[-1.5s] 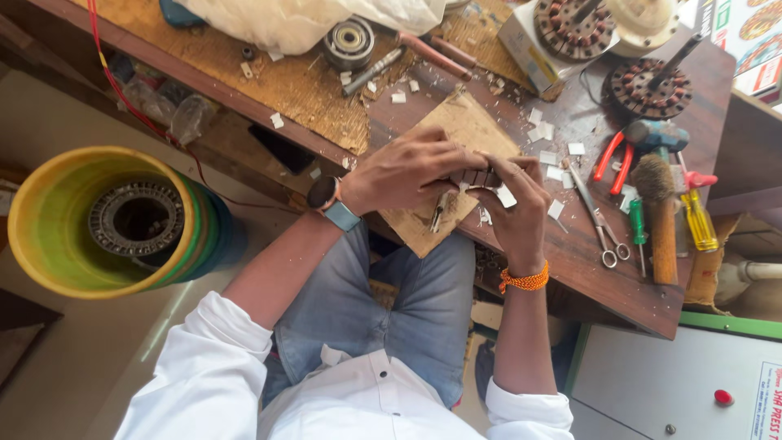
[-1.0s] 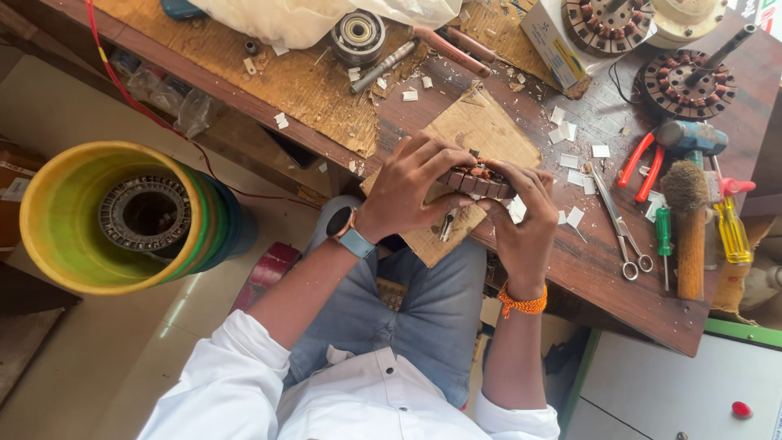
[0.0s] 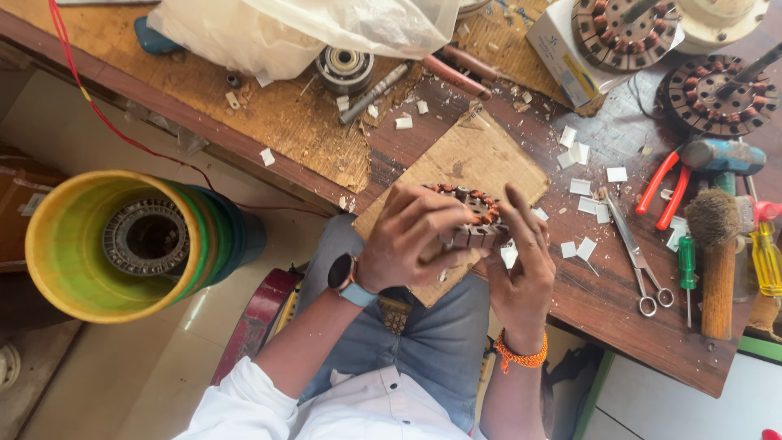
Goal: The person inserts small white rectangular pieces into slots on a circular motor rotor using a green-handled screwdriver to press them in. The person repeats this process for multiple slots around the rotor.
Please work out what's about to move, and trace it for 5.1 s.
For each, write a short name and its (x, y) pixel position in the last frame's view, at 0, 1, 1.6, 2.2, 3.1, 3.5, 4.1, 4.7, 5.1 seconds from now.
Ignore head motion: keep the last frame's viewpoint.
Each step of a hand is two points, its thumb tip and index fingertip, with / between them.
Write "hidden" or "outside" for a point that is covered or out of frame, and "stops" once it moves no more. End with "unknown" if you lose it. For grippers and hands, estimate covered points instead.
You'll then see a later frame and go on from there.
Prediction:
small white rectangular piece: (568, 249) (568, 249) (568, 249) (567, 262) (486, 318) (469, 313) (462, 310) (480, 296) (464, 287)
left hand: (465, 250)/(462, 208) (478, 242)/(476, 209) (455, 246)/(467, 222) (462, 263)/(477, 216) (482, 324)/(483, 308) (462, 306)/(465, 307) (460, 314)/(448, 310) (467, 310)/(474, 299) (452, 292)/(456, 279)
right hand: (481, 243)/(504, 201) (596, 268)/(592, 253) (602, 267)/(597, 251) (547, 291)/(573, 261) (488, 311)/(495, 307) (475, 310)/(479, 308) (468, 297)/(470, 292) (482, 291)/(490, 280) (465, 286)/(467, 284)

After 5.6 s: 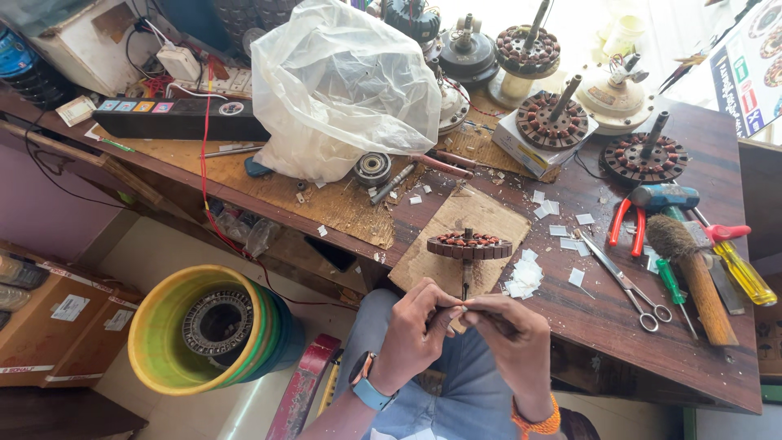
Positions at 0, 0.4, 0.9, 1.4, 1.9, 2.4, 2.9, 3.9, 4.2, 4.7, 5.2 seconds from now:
circular motor rotor with copper windings and shaft: (468, 247) (468, 247) (468, 247) (468, 247) (468, 247) (468, 247) (487, 256) (488, 257) stops
green-handled screwdriver: (673, 291) (673, 291) (673, 291) (673, 291) (673, 291) (671, 278) (738, 314) (551, 287) (537, 299) (526, 318) (542, 298)
small white rectangular piece: (464, 307) (467, 310) (454, 317) (461, 337) (542, 331) (579, 323) stops
left hand: (459, 309)/(454, 307) (461, 311)/(461, 304) (461, 329)/(455, 315) (462, 342)/(454, 330) (465, 355)/(473, 324) (443, 280)/(452, 237) (465, 264)/(485, 240) (472, 272)/(502, 240) (477, 271)/(509, 247) (476, 269)/(507, 250) (483, 269)/(510, 253)
right hand: (470, 318)/(472, 304) (469, 311)/(472, 303) (460, 323)/(464, 316) (471, 334)/(469, 328) (548, 335)/(551, 333) (662, 290)/(683, 279) (724, 321)/(730, 311) (526, 279)/(562, 276) (518, 288)/(542, 291) (509, 304)/(524, 308) (522, 287)/(533, 285)

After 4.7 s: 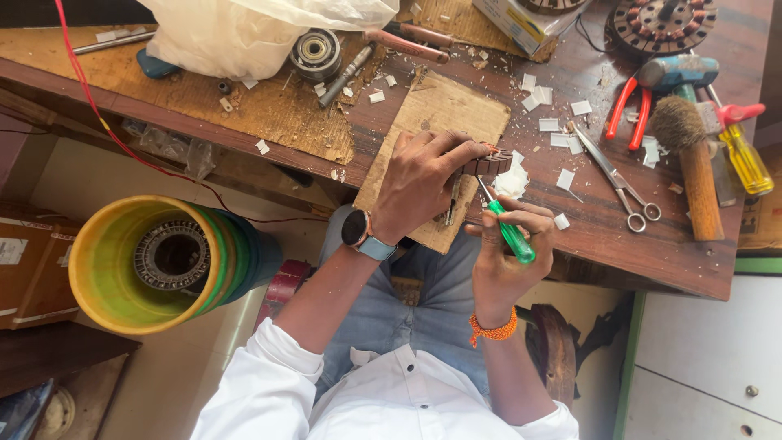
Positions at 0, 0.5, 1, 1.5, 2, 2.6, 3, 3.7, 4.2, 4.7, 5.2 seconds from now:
circular motor rotor with copper windings and shaft: (470, 161) (470, 162) (472, 160) (462, 161) (459, 161) (446, 158) (456, 159) (468, 155) (464, 155) (464, 155) (461, 141)
green-handled screwdriver: (507, 227) (526, 204) (488, 215) (647, 157) (632, 174) stops
small white rectangular piece: (561, 221) (561, 221) (561, 221) (561, 221) (561, 221) (561, 221) (561, 221) (548, 221) (479, 263) (488, 221) (498, 143)
left hand: (450, 172)/(487, 148) (458, 172)/(489, 150) (461, 171)/(492, 147) (456, 186)/(474, 136) (446, 180)/(464, 145) (437, 177)/(446, 147) (453, 187)/(456, 148) (467, 186)/(486, 142) (477, 271)/(476, 259) (472, 212)/(485, 183) (460, 153)/(470, 116)
right hand: (488, 211)/(504, 214) (503, 192)/(515, 187) (468, 196)/(489, 190) (629, 168)/(650, 155) (480, 186)/(488, 136) (472, 192)/(487, 145) (546, 268)/(572, 219) (553, 225)/(555, 222) (488, 262)/(486, 260) (496, 225)/(497, 215) (508, 147)/(515, 140)

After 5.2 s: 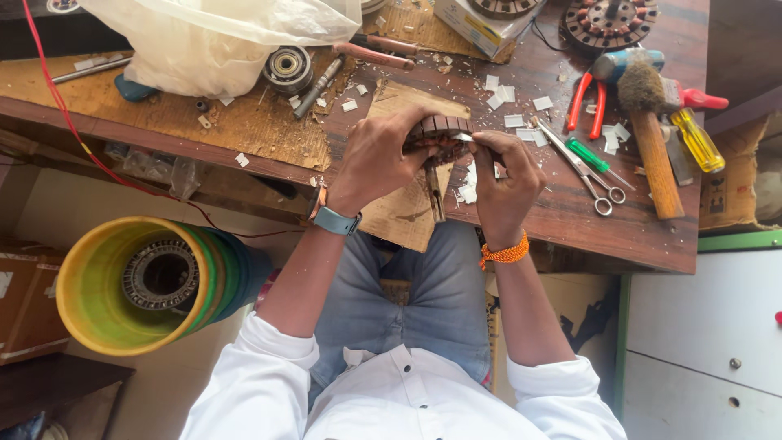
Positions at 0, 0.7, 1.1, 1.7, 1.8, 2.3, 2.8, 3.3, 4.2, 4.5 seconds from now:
circular motor rotor with copper windings and shaft: (430, 138) (427, 146) (423, 149) (434, 147) (432, 147) (436, 146) (436, 146) (440, 148) (450, 148) (447, 145)
small white rectangular piece: (464, 138) (441, 146) (438, 147) (445, 151) (445, 151) (446, 149) (449, 149) (446, 151) (457, 154) (453, 151)
left hand: (431, 150)/(436, 115) (428, 151)/(432, 120) (430, 157)/(433, 99) (439, 162)/(443, 137) (440, 163)/(444, 136) (441, 162)/(445, 136) (430, 161)/(427, 140) (436, 167)/(428, 142) (441, 165)/(437, 133) (441, 165)/(436, 131)
right hand: (474, 141)/(480, 133) (460, 148)/(450, 139) (448, 150)/(450, 138) (463, 158)/(455, 151) (464, 159)/(453, 151) (482, 166)/(450, 151) (463, 151)/(460, 142) (468, 167)/(454, 153) (466, 164)/(465, 159) (461, 165)/(458, 154)

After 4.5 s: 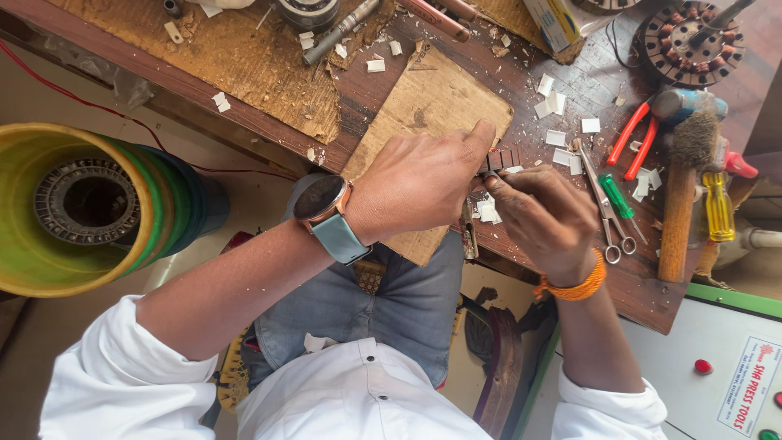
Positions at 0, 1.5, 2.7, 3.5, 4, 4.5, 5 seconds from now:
circular motor rotor with copper windings and shaft: (485, 165) (459, 156) (437, 211) (434, 212) (438, 184) (438, 185) (434, 200)
left hand: (468, 182)/(474, 141) (457, 179)/(463, 134) (432, 225)/(429, 191) (433, 234)/(420, 200) (439, 203)/(431, 165) (432, 205)/(431, 168) (423, 209)/(430, 183)
right hand: (491, 187)/(494, 179) (473, 167)/(490, 156) (435, 224)/(452, 193) (445, 233)/(465, 186) (447, 201)/(470, 150) (441, 199)/(469, 154) (438, 210)/(459, 168)

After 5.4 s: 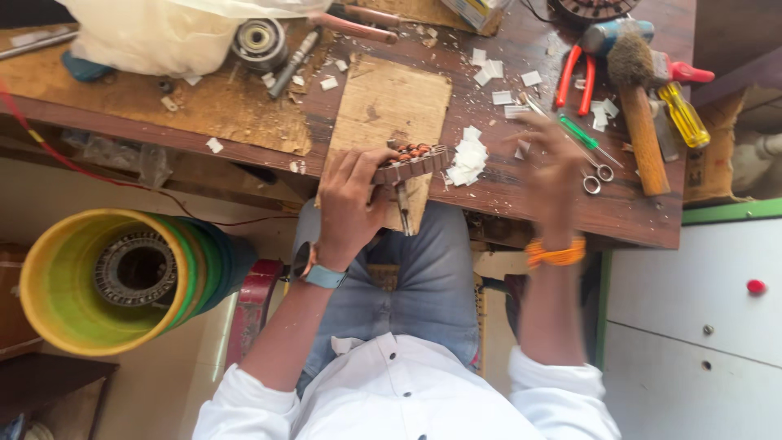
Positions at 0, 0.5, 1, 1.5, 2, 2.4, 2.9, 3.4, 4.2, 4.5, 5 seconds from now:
circular motor rotor with copper windings and shaft: (407, 164) (390, 124) (399, 124) (394, 128) (395, 132) (394, 127) (399, 128) stops
green-handled screwdriver: (584, 138) (577, 124) (617, 114) (507, 134) (492, 145) (473, 139) (458, 137) (464, 132) (483, 163) stops
left hand: (390, 178)/(394, 152) (381, 145)/(383, 108) (410, 156)/(396, 113) (416, 158)/(391, 124) (414, 161)/(389, 129) (413, 157)/(401, 109) (412, 155)/(417, 116) (417, 152)/(424, 113) (391, 137)/(417, 106) (390, 149)/(411, 102) (391, 146)/(418, 105)
right hand: (516, 139)/(517, 117) (586, 134)/(583, 110) (626, 131)/(627, 119) (500, 131)/(544, 113) (476, 148)/(531, 131) (460, 144)/(492, 124) (441, 147)/(460, 122) (447, 140)/(461, 119) (465, 160)/(489, 152) stops

